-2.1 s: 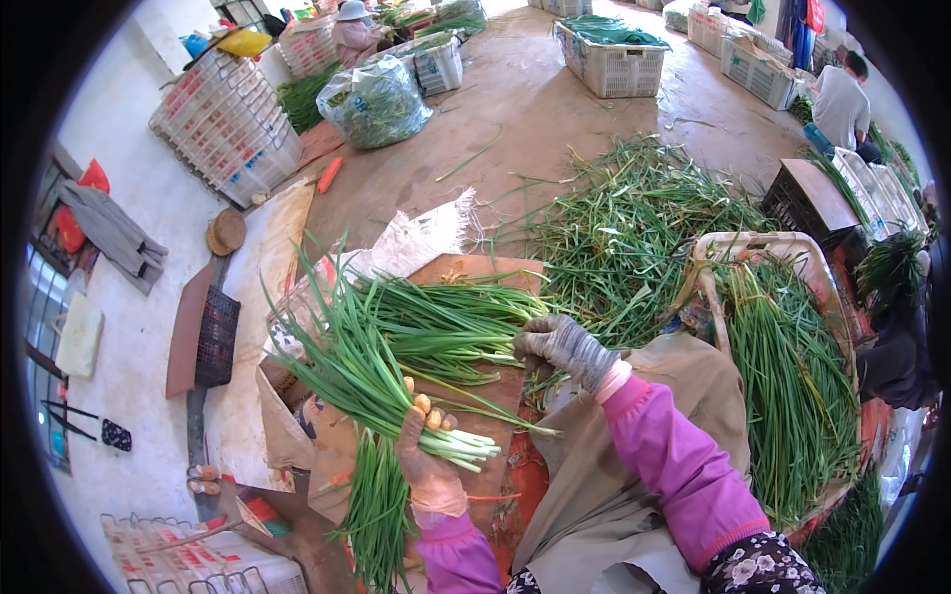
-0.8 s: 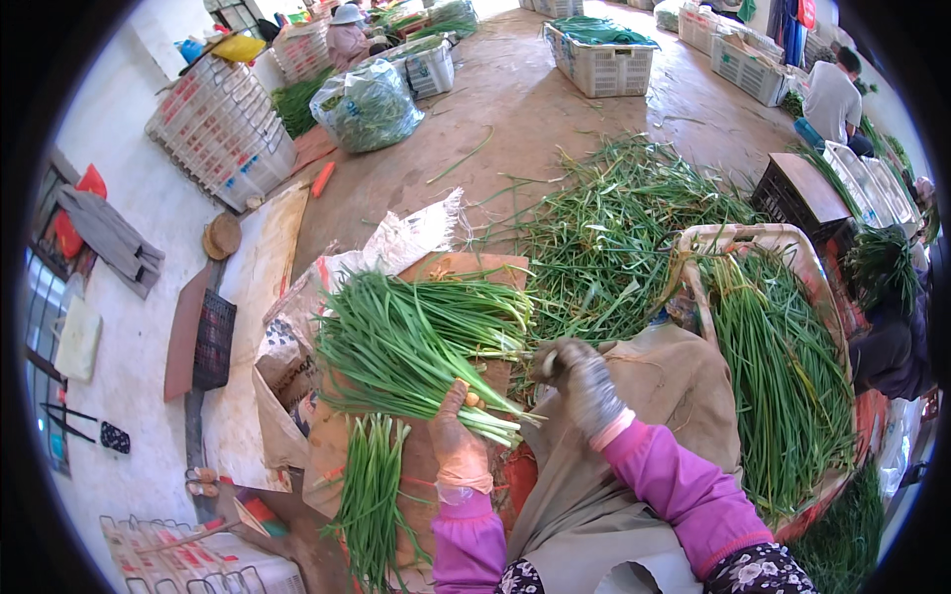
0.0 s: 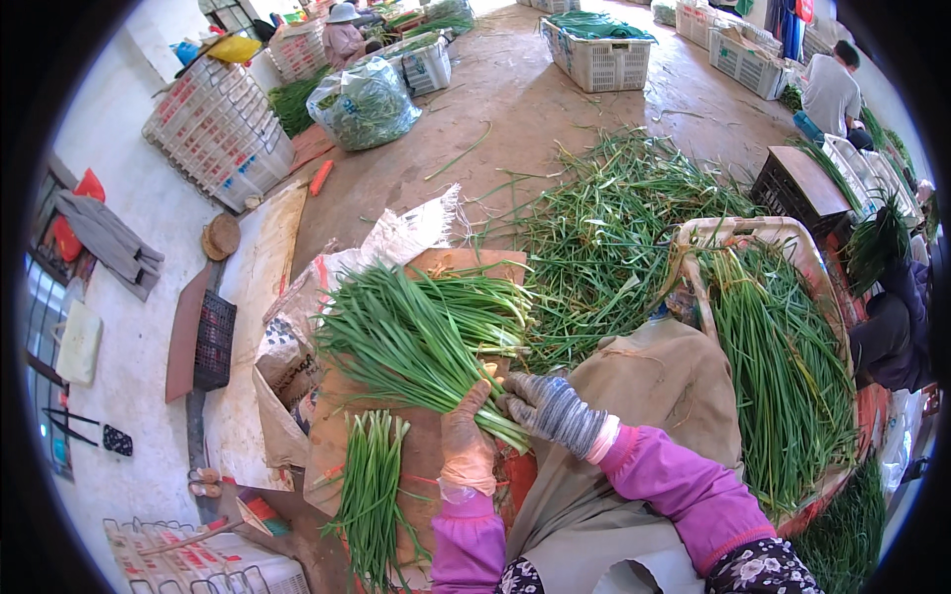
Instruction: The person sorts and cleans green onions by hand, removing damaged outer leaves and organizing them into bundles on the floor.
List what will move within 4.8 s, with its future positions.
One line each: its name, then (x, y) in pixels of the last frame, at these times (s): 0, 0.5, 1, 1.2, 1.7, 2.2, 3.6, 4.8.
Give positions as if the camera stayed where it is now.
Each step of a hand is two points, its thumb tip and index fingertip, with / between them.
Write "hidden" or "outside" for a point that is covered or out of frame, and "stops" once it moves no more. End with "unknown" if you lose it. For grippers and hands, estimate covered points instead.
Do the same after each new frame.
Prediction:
thick bunch of green onions: (416, 353) (379, 333) (555, 231) (563, 216) (640, 258) (637, 269) (612, 290) (480, 249)
left hand: (483, 384)/(479, 372) (426, 329)/(405, 306) (597, 295)/(594, 283) (543, 284)/(534, 261) (555, 310)/(538, 269) (535, 327)/(545, 271) (502, 355)/(512, 292) (567, 395)/(487, 352)
right hand: (504, 398)/(503, 389) (604, 313)/(584, 309) (620, 300)/(579, 291) (613, 314)/(567, 302) (605, 303)/(561, 293) (577, 292)/(589, 286) (547, 340)/(546, 325) (511, 349)/(503, 312)

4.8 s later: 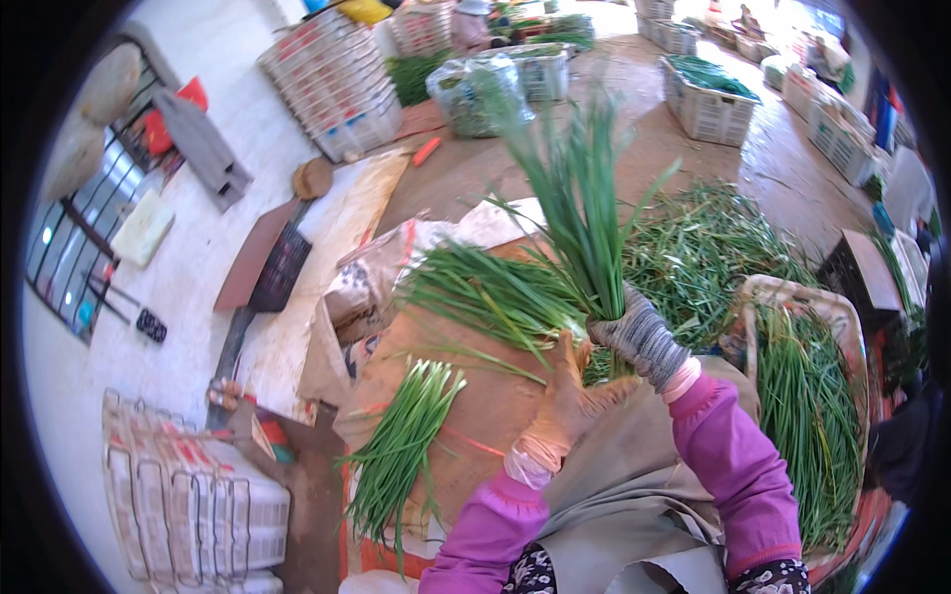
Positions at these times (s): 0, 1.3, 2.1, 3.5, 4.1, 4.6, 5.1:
thick bunch of green onions: (587, 238) (516, 344) (451, 319) (404, 421) (405, 425) (408, 418) (407, 425)
left hand: (627, 379)/(567, 328) (553, 429)/(573, 429) (538, 431)/(537, 413) (446, 428)/(386, 398) (444, 430)/(385, 397) (440, 433)/(380, 395) (510, 371)/(526, 375)
right hand: (591, 327)/(591, 296) (549, 401)/(549, 392) (481, 412)/(463, 384) (458, 382)/(458, 376) (556, 342)/(558, 341) (582, 359)/(583, 353) (554, 420)/(551, 419)

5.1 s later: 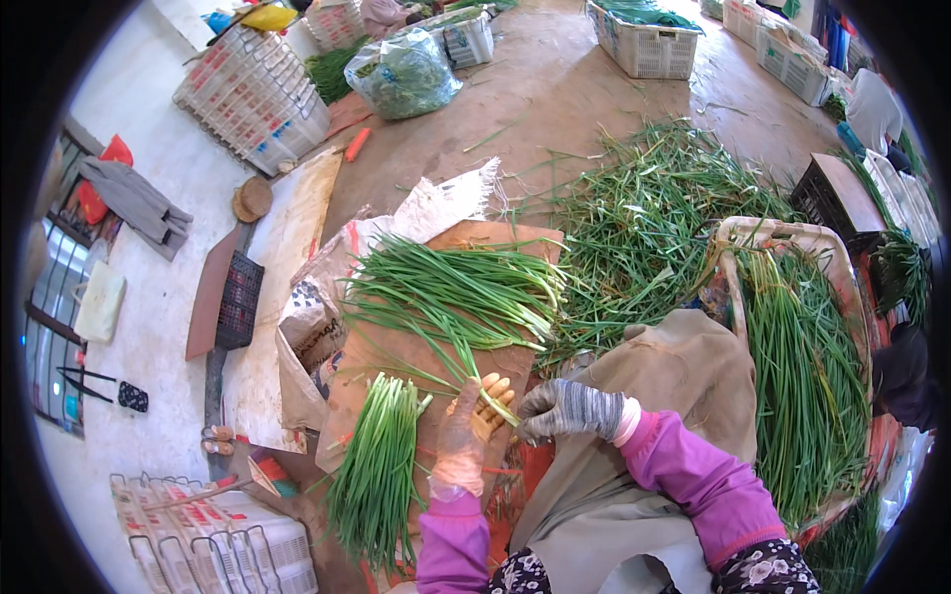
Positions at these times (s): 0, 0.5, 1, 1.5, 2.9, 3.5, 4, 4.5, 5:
loose bunch of green onions: (464, 364) (464, 361) (476, 358) (481, 354) (346, 404) (411, 376) (416, 358) (403, 359) (437, 341)
left hand: (469, 384)/(489, 380) (486, 400)/(499, 396) (504, 397)/(515, 392) (502, 384)/(517, 371) (366, 431)/(391, 397) (439, 383)/(463, 370) (463, 381)/(469, 366) (454, 373)/(454, 358) (490, 378)/(492, 363)
right hand: (526, 431)/(524, 427) (569, 335)/(560, 330) (524, 385)/(520, 387) (524, 401)/(515, 403) (528, 288)/(524, 288) (517, 399)/(514, 381) (527, 466)/(497, 426) (584, 335)/(564, 340) (505, 408)/(511, 395)

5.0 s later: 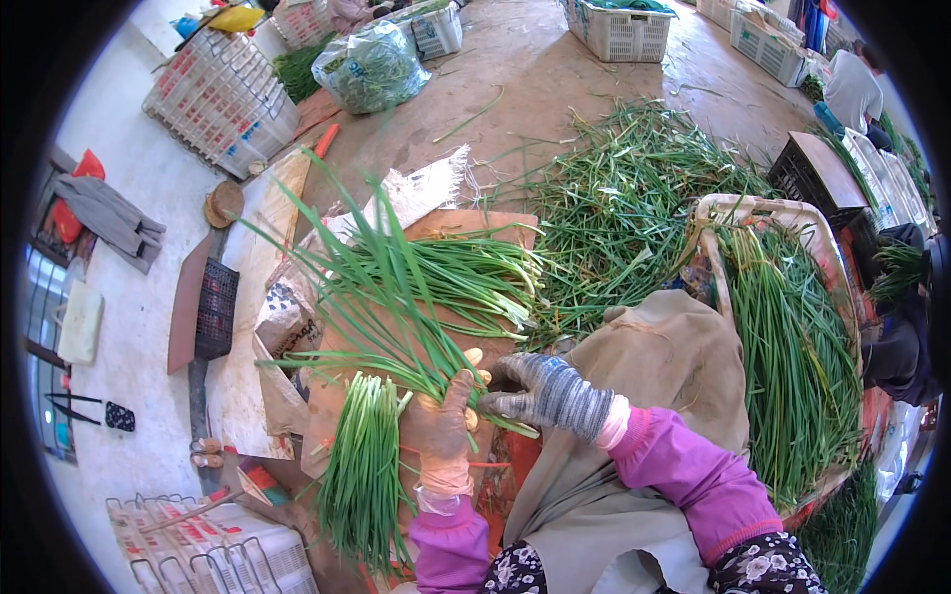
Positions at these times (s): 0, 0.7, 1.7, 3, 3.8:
loose bunch of green onions: (409, 339) (425, 339) (407, 352) (389, 366) (347, 375)
left hand: (466, 372)/(467, 357) (480, 381)/(479, 367) (461, 382)/(466, 369) (421, 369)/(437, 357) (393, 373)/(401, 347)
right hand: (484, 403)/(490, 389) (500, 404)/(499, 385) (652, 266)/(638, 264) (497, 381)/(505, 376) (559, 305)/(560, 303)

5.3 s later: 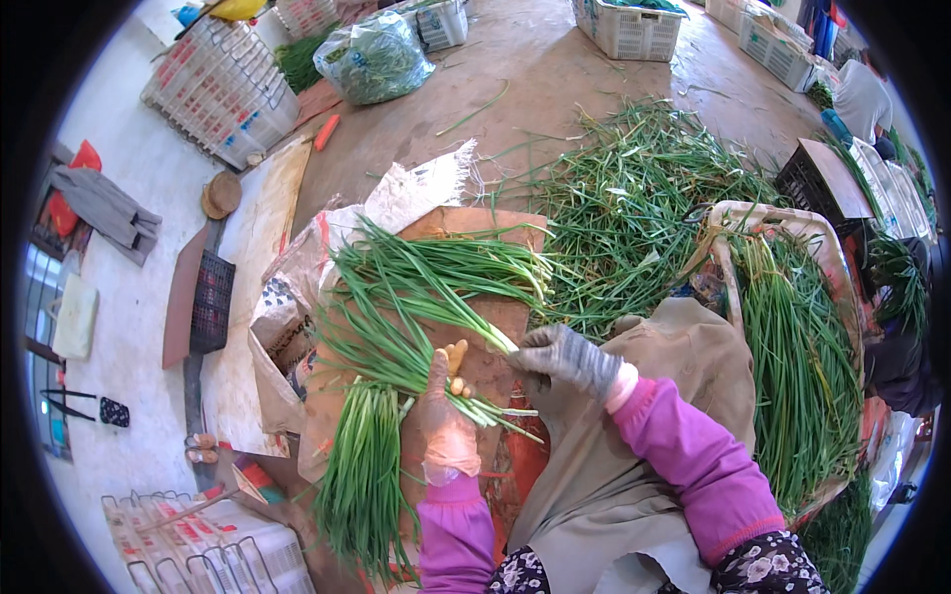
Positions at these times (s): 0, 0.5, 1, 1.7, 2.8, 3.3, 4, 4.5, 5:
loose bunch of green onions: (394, 356) (427, 334) (389, 345) (411, 339) (427, 341) (423, 335) (387, 344) (390, 355) (409, 335)
left hand: (435, 353)/(449, 343) (489, 349)/(479, 336) (436, 340)/(430, 322) (457, 351)/(456, 329) (480, 370)/(473, 335) (471, 369)/(466, 333) (429, 361)/(432, 331) (445, 361)/(441, 349) (475, 350)/(474, 343)
right hand: (511, 362)/(513, 368) (498, 376)/(502, 360) (595, 290)/(585, 285) (548, 336)/(540, 317) (506, 402)/(504, 395) (585, 322)/(572, 326) (515, 340)/(525, 338) (524, 352)/(531, 355) (515, 351)/(524, 357)

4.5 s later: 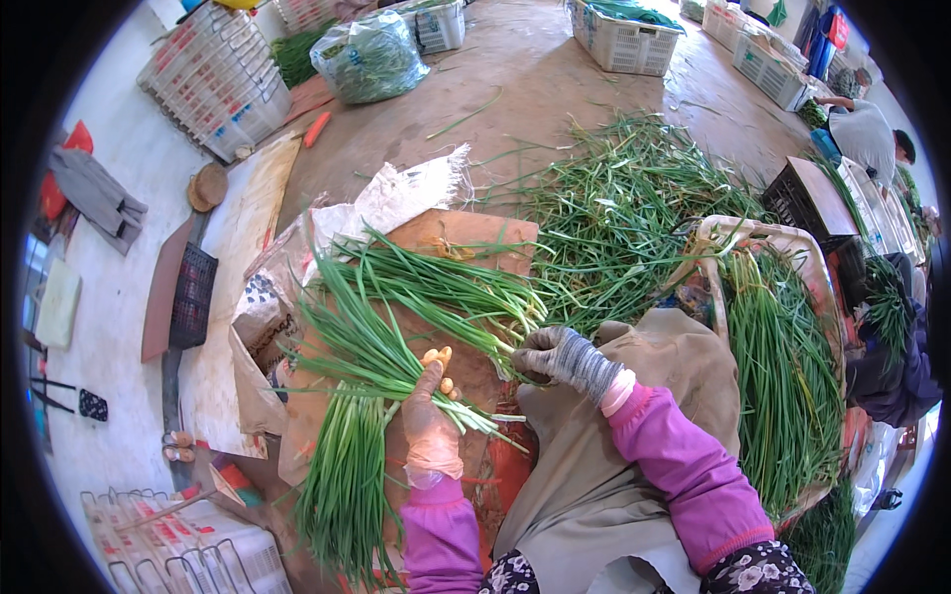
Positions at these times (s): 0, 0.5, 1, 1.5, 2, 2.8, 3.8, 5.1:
loose bunch of green onions: (379, 356) (399, 337) (390, 341) (335, 348) (359, 361) (377, 336) (355, 351) (361, 363)
left hand: (435, 364)/(431, 352) (465, 355)/(463, 347) (458, 366)/(459, 358) (395, 359)/(384, 337) (409, 371)/(414, 349) (440, 358)/(431, 341) (424, 370)/(416, 346) (422, 375)/(412, 352)
right hand: (514, 357)/(521, 361) (507, 356)/(515, 362) (509, 398)/(510, 383) (515, 392)/(529, 386) (503, 370)/(503, 380) (538, 409)/(542, 399) (511, 340)/(517, 340) (659, 242)/(626, 239)

